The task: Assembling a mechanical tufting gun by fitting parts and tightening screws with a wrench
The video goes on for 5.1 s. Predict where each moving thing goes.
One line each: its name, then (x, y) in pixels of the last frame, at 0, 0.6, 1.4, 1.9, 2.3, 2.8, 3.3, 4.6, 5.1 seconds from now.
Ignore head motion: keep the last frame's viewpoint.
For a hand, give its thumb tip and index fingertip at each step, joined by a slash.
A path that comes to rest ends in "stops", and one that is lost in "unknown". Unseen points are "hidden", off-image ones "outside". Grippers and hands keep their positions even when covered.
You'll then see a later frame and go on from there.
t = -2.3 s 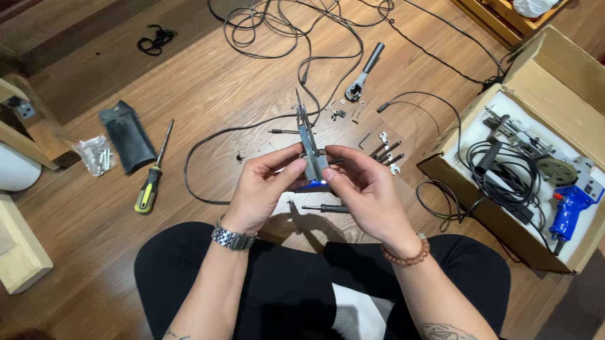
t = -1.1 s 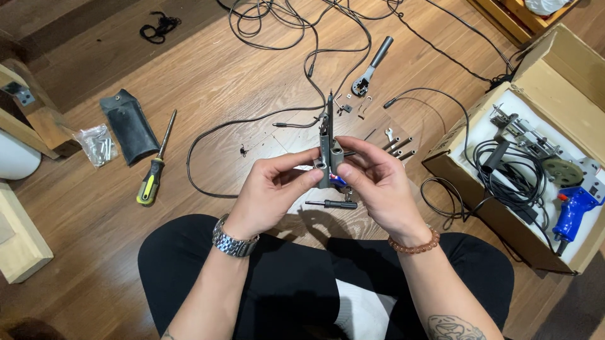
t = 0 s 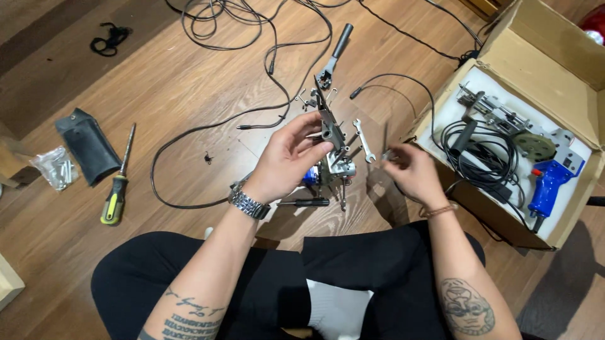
tufting gun with blue handle, partly assembled: (330, 156) (342, 154) (349, 153) (349, 153) (350, 153) (336, 147) (330, 146) (337, 146) (337, 146)
square metal block with thin rod: (389, 155) (378, 169) (376, 172) (377, 176) (376, 180) stops
left hand: (327, 147)/(323, 114) (340, 150)/(336, 116) (350, 150)/(352, 117) (350, 150)/(351, 118) (350, 150)/(351, 121) (347, 153)/(347, 119) (331, 152)/(338, 131) (340, 154)/(342, 147) (339, 156)/(342, 148)
right hand: (378, 164)/(388, 147) (370, 176)/(376, 163) (370, 179)/(374, 165) (371, 186)/(375, 173) (372, 189)/(378, 177) (357, 159)/(357, 109) (352, 149)/(343, 122) (349, 153)/(342, 124) (348, 153)/(340, 121)

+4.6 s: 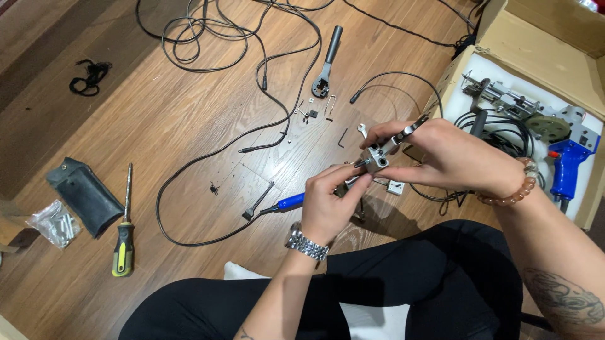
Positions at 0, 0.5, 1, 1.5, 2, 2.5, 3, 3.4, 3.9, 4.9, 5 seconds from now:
tufting gun with blue handle, partly assembled: (364, 170) (364, 171) (364, 171) (364, 171) (359, 170) (357, 173) (353, 178) (354, 186) (355, 186) (356, 180) (356, 179)
small silver bolt: (359, 163) (359, 163) (359, 164) (357, 165) hidden hidden hidden hidden (340, 219) (344, 177) (344, 176)
left hand: (368, 177)/(367, 169) (368, 180)/(368, 170) (366, 179)/(364, 169) (353, 171)/(357, 153) (357, 179)/(357, 146) (356, 172)/(356, 149) (318, 195)/(317, 190) (333, 231)/(325, 218) (351, 224)/(341, 214) (339, 183)/(344, 171) (338, 183)/(344, 171)
right hand: (381, 179)/(367, 146) (381, 179)/(366, 144) (382, 177)/(367, 147) (381, 179)/(366, 147) (370, 182)/(360, 150) (367, 184)/(357, 153) (365, 191)/(355, 145) (382, 187)/(380, 154) (383, 201)/(378, 188) (357, 192)/(346, 163) (357, 191)/(346, 162)

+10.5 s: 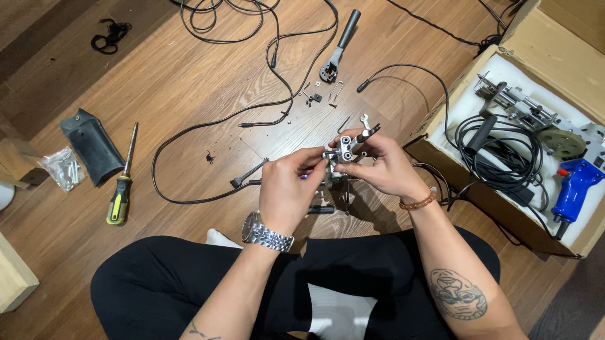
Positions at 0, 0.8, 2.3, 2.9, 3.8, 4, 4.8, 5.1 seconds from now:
left hand: (324, 163)/(326, 148) (318, 159)/(316, 147) (320, 158)/(318, 152) (323, 161)/(319, 148) (328, 166)/(329, 149) (332, 161)/(330, 144) (331, 160)/(335, 146) (308, 140)/(311, 110)
right hand: (336, 166)/(336, 134) (336, 167)/(336, 135) (337, 168)/(337, 135) (337, 170)/(336, 135) (337, 169)/(336, 135) (336, 170)/(336, 137) (335, 170)/(334, 136) (339, 178)/(336, 129)

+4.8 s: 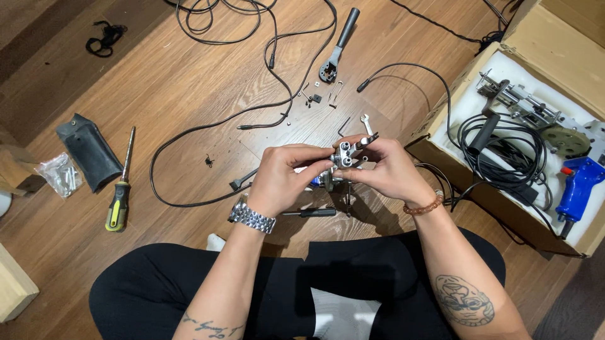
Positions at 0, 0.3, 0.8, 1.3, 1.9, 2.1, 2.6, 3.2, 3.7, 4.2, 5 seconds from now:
tiny silver nut: (288, 123) hidden hidden hidden (313, 169) (313, 166) (320, 163) (327, 159) (327, 158) hidden hidden
left hand: (332, 165)/(336, 151) (308, 145)/(310, 114) (288, 122)/(291, 116) (317, 134)/(319, 124) (314, 176)/(313, 158) (316, 175)/(315, 157) (323, 171)/(322, 153) (330, 167)/(327, 152) (327, 164)/(327, 150) (333, 170)/(328, 137) (322, 156)/(321, 133)
right hand: (336, 175)/(334, 140) (341, 183)/(337, 134) (387, 119)/(386, 107) (381, 122)/(380, 109) (376, 133)/(374, 119) (374, 133)/(372, 119) (375, 137)/(371, 120) (356, 170)/(353, 139) (354, 169)/(351, 139) (352, 168)/(350, 139) (360, 177)/(354, 133)

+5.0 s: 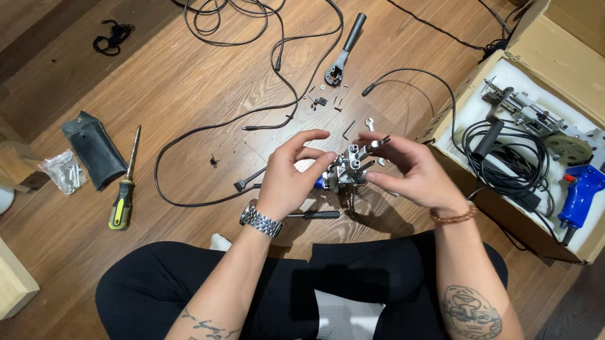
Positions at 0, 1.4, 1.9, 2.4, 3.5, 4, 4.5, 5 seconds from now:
small silver open-end wrench: (373, 133) (373, 136) (370, 139) (369, 134) (381, 172) (378, 165) (355, 199) (333, 187)
left hand: (330, 158)/(330, 135) (335, 169)/(328, 130) (333, 159)/(325, 132) (339, 168)/(327, 130) (331, 176)/(323, 139) (311, 198)/(309, 181) (344, 204)/(326, 152) (346, 200)/(328, 152)
right hand: (367, 179)/(361, 136) (372, 152)/(381, 155) (370, 156)/(375, 157) (369, 152)/(373, 154) (358, 187)/(366, 176) (359, 178)/(365, 175) (361, 209)/(354, 195) (341, 201)/(341, 204)

